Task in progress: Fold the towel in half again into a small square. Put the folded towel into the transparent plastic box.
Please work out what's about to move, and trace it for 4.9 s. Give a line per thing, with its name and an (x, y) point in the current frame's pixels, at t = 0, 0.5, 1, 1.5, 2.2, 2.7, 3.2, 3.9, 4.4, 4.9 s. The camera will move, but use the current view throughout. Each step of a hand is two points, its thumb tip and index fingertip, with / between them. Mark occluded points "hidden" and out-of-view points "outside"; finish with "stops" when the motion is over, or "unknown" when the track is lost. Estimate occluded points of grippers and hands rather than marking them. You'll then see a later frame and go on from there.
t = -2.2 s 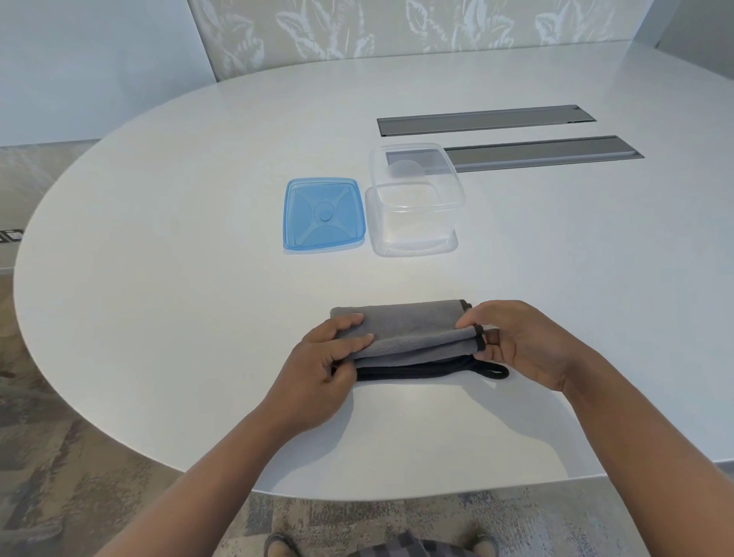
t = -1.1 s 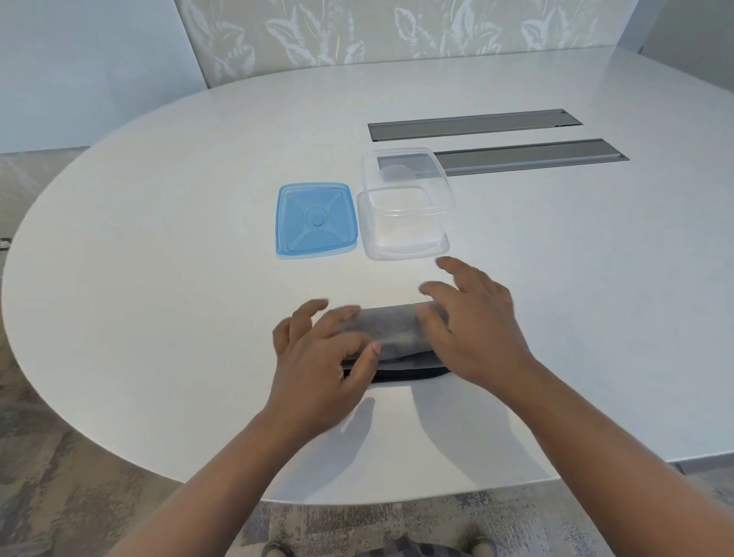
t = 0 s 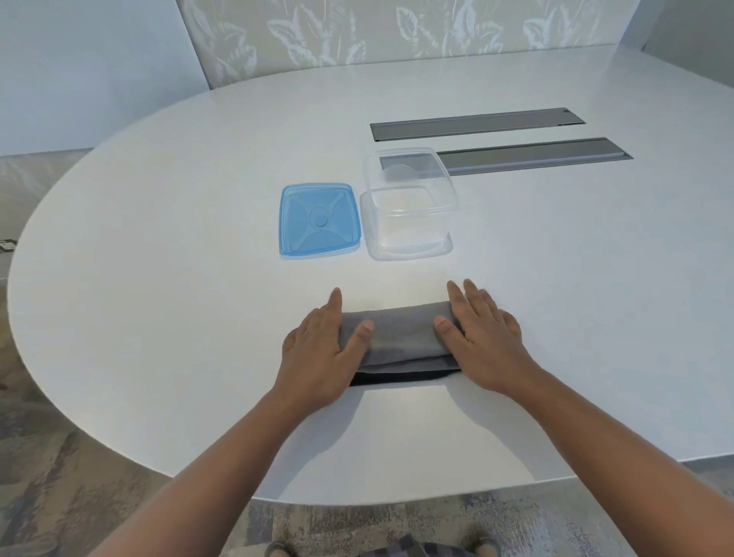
gray towel with black trim: (400, 341) (401, 343) (417, 295) (416, 257) (423, 134) (415, 147) (410, 174) (407, 187) (406, 202) (404, 205)
left hand: (365, 324)/(335, 290) (382, 363)/(355, 318) (372, 250)/(341, 216) (410, 264)/(367, 228) (409, 143)/(416, 107) (404, 158)/(408, 126) (402, 187)/(413, 162) (388, 199)/(394, 206) (414, 191)/(416, 162) (413, 214)/(414, 188)
right hand: (443, 317)/(452, 281) (416, 351)/(427, 297) (415, 320)/(412, 280) (410, 265)/(423, 240) (432, 130)/(432, 100) (423, 147)/(420, 119) (420, 178)/(416, 155) (421, 200)/(418, 199) (414, 201)/(413, 194) (410, 208)/(417, 198)

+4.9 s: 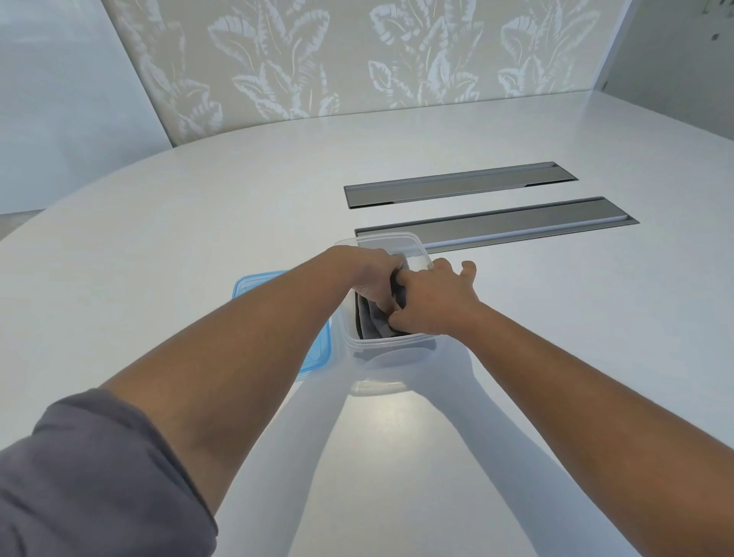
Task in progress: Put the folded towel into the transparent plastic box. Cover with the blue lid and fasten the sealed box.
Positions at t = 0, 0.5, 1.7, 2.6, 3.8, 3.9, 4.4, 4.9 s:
blue plastic lid: (270, 287) (270, 287) (270, 287) (270, 287) (269, 305) (273, 288) (305, 237) (351, 255)
transparent plastic box: (390, 312) (390, 312) (390, 312) (389, 308) (388, 306) (387, 306) (383, 313) (384, 331)
left hand: (396, 318)/(395, 281) (394, 334)/(401, 269) (391, 343)/(402, 274) (323, 254)/(325, 239) (296, 282)/(269, 283) (282, 270)/(256, 271) (266, 229)/(263, 210) (301, 250)/(310, 249)
right hand: (392, 315)/(400, 296) (401, 308)/(401, 296) (410, 300)/(402, 298) (427, 292)/(410, 245) (428, 296)/(402, 257) (427, 293)/(402, 256) (417, 298)/(399, 258) (402, 232)/(395, 248)

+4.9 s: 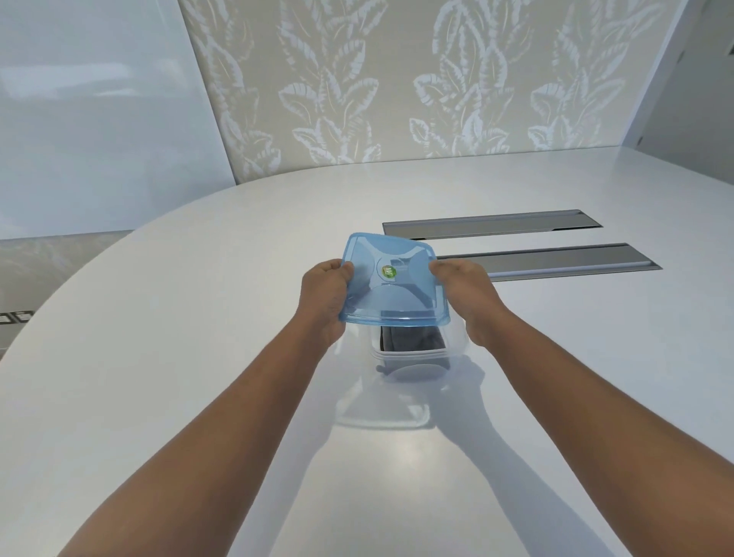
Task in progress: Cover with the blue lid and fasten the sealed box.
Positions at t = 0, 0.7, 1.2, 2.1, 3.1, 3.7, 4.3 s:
blue plastic lid: (391, 277) (415, 303) (412, 304) (416, 306) (416, 306) (407, 301) (407, 301)
left hand: (351, 269)/(359, 269) (368, 296)/(374, 301) (367, 298)/(379, 304) (415, 290)/(400, 260) (412, 293)/(415, 270) (363, 266)/(368, 277) (359, 262)/(365, 275)
right hand: (435, 260)/(429, 273) (443, 288)/(440, 287) (443, 288)/(434, 291) (430, 296)/(446, 275) (421, 280)/(426, 262) (434, 264)/(431, 279) (439, 262)/(432, 277)

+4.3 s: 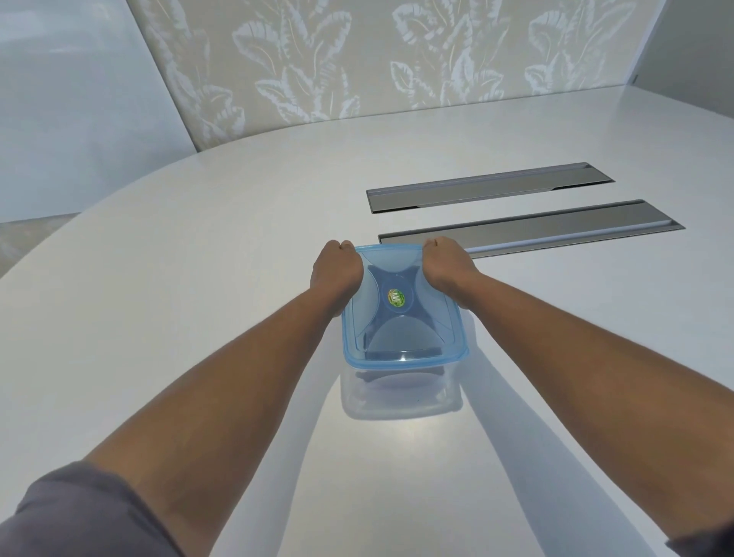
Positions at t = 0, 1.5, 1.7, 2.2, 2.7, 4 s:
blue plastic lid: (400, 302) (399, 302) (398, 302) (399, 303) (396, 305) (375, 308)
transparent plastic box: (403, 342) (402, 339) (402, 339) (402, 341) (400, 344) (379, 346)
left hand: (339, 246)/(347, 260) (377, 272)/(355, 251) (377, 272)/(361, 259) (358, 284)/(364, 266) (363, 306)/(364, 294) (322, 308)/(341, 307)
right hand: (435, 240)/(427, 257) (421, 276)/(432, 258) (422, 279)/(433, 258) (445, 286)/(443, 273) (437, 302)/(429, 299) (421, 289)/(409, 298)

